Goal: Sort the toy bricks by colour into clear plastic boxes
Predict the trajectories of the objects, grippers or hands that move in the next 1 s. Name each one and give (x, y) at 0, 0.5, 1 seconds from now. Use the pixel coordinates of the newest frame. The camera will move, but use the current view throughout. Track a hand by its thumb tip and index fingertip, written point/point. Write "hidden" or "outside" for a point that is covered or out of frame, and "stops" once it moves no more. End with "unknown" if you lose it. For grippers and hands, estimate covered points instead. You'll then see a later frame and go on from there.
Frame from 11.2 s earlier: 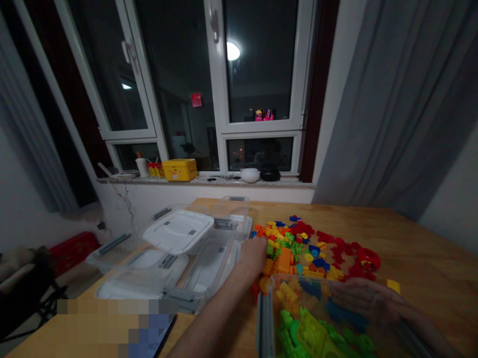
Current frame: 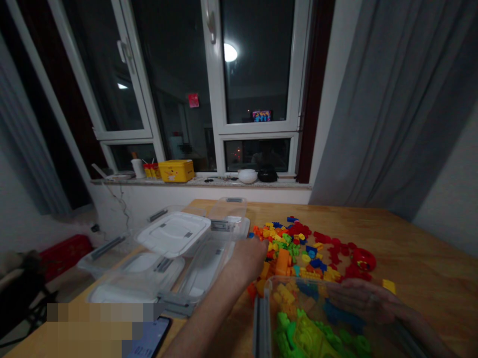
left hand: (260, 251)/(264, 250) (270, 265)/(267, 259) (262, 258)/(265, 256)

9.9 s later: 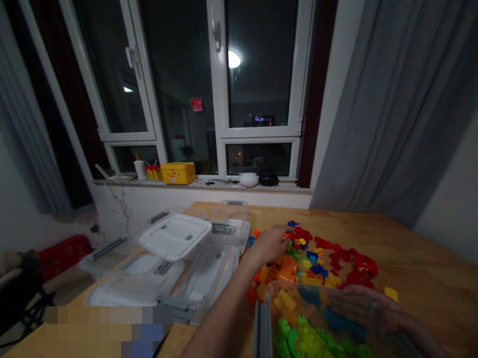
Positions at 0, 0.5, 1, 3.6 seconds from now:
large orange toy brick: (288, 268) (288, 268) (289, 269) (306, 279)
left hand: (289, 240)/(295, 234) (283, 248)/(292, 239) (291, 250)/(292, 247) unknown
right hand: (382, 333)/(350, 295) (367, 311)/(349, 296) unknown

